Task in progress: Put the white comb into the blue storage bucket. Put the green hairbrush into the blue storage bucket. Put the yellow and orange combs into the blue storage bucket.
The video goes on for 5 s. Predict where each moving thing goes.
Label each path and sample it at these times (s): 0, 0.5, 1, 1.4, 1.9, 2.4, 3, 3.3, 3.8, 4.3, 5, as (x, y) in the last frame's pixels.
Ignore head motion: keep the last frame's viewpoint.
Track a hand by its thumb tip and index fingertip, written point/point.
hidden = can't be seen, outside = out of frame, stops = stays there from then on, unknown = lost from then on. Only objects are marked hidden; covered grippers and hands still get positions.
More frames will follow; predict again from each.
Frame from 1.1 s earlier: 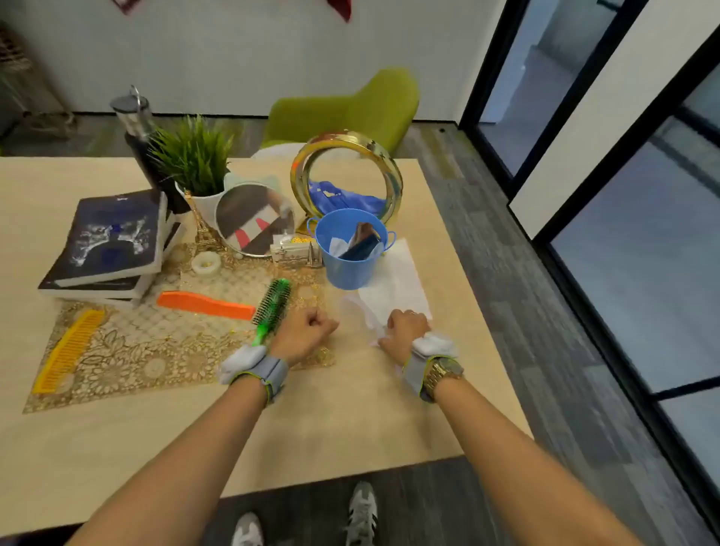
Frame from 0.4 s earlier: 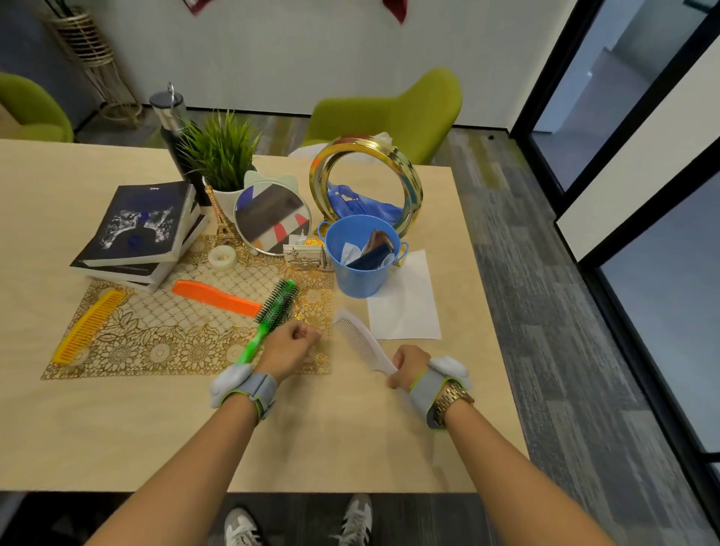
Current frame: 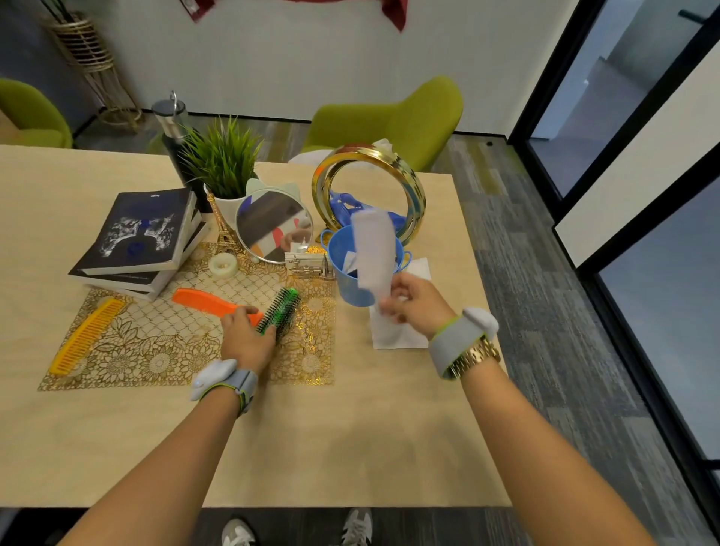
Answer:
white comb: (377, 265) (382, 203) (371, 234) stops
green hairbrush: (272, 317) (277, 319) (306, 223) (367, 199) (392, 246) stops
orange comb: (217, 305) (217, 305) (217, 305) (217, 305) (217, 305) (217, 305) (204, 306) (206, 303) (196, 297) (278, 267) (377, 232)
yellow comb: (87, 335) (87, 335) (87, 335) (87, 335) (87, 335) (87, 335) (84, 325) (93, 322) (108, 328) (194, 273) (330, 221)
left hand: (273, 324)/(255, 312) (283, 333)/(264, 315) (330, 227)/(307, 221) (386, 205)/(367, 192) (352, 235)/(337, 218) (183, 294)/(188, 281) (62, 331)/(79, 322) (68, 326)/(88, 320) (107, 333)/(82, 347) (194, 278)/(184, 274) (335, 217)/(332, 203)
right hand: (384, 305)/(381, 293) (381, 237)/(375, 236) (390, 241)/(387, 241) (423, 249)/(425, 245) (413, 254)/(414, 252) (279, 278)/(274, 279) (208, 308)/(222, 305) (202, 312)/(227, 312) (198, 302)/(195, 301) (277, 274)/(282, 256) (383, 238)/(384, 237)

